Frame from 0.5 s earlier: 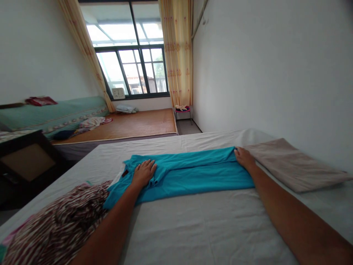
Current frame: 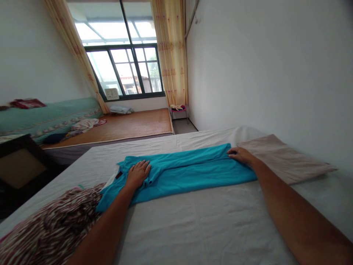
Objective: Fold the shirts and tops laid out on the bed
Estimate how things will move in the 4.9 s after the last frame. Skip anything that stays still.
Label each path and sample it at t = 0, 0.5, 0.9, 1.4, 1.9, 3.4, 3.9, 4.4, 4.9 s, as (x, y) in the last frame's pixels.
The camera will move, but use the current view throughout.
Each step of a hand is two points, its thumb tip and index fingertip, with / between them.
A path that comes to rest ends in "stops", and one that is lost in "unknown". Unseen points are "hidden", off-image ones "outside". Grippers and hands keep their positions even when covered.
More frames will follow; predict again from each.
turquoise T-shirt: (180, 173) (183, 173) (184, 173) (184, 172) (182, 174) (181, 173) (168, 175) (162, 177) (163, 176)
left hand: (149, 167)/(149, 162) (149, 168)/(149, 164) (141, 168)/(140, 163) (137, 166)/(139, 161) (156, 172)/(156, 164) stops
right hand: (229, 156)/(227, 155) (224, 151)/(220, 148) (212, 157)/(210, 152) (213, 156)/(211, 150) (199, 166)/(195, 160) (228, 154)/(234, 155) unknown

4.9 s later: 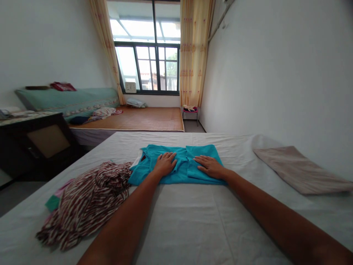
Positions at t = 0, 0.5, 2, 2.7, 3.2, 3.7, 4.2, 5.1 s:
turquoise T-shirt: (182, 165) (184, 165) (180, 165) (182, 165) (184, 167) (182, 166) (181, 167) (211, 166)
left hand: (176, 161)/(176, 154) (176, 161)/(176, 154) (162, 149)/(165, 151) (175, 158)/(179, 152) (182, 162)/(181, 155) (181, 162)/(180, 155) (168, 158)/(166, 153) (179, 162)/(180, 160)
right hand: (199, 168)/(194, 161) (217, 158)/(218, 157) (163, 161)/(163, 155) (184, 165)/(182, 156) (189, 152)/(188, 149) (188, 167)/(186, 158) (194, 161)/(196, 152) (222, 157)/(218, 156)

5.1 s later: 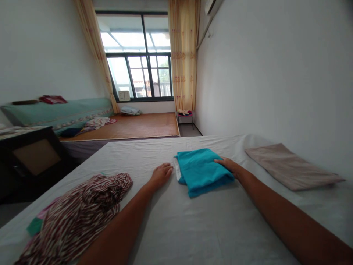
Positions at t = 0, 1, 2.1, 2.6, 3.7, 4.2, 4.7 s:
turquoise T-shirt: (202, 171) (291, 150) (295, 165) stops
maroon and white striped top: (77, 213) (77, 213) (77, 213) (78, 216) (188, 179) (193, 176) (197, 182)
left hand: (172, 169)/(174, 167) (170, 169)/(172, 164) (168, 172)/(171, 168) (113, 185)/(111, 183) (177, 177)/(178, 173) (172, 172)/(173, 170) (165, 162)/(166, 161)
right hand: (214, 160)/(211, 159) (298, 145)/(291, 140) (195, 181)/(190, 172) (199, 180)/(193, 174) (221, 158)/(218, 155) (213, 161)/(212, 162) (211, 165)/(209, 159)

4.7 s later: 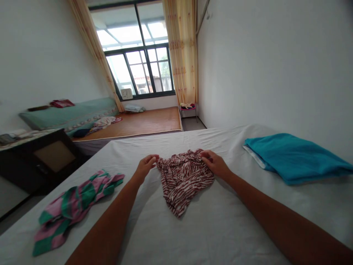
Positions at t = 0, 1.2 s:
left hand: (156, 159)/(159, 158) (175, 177)/(180, 171)
right hand: (203, 160)/(201, 154) (208, 163)/(206, 163)

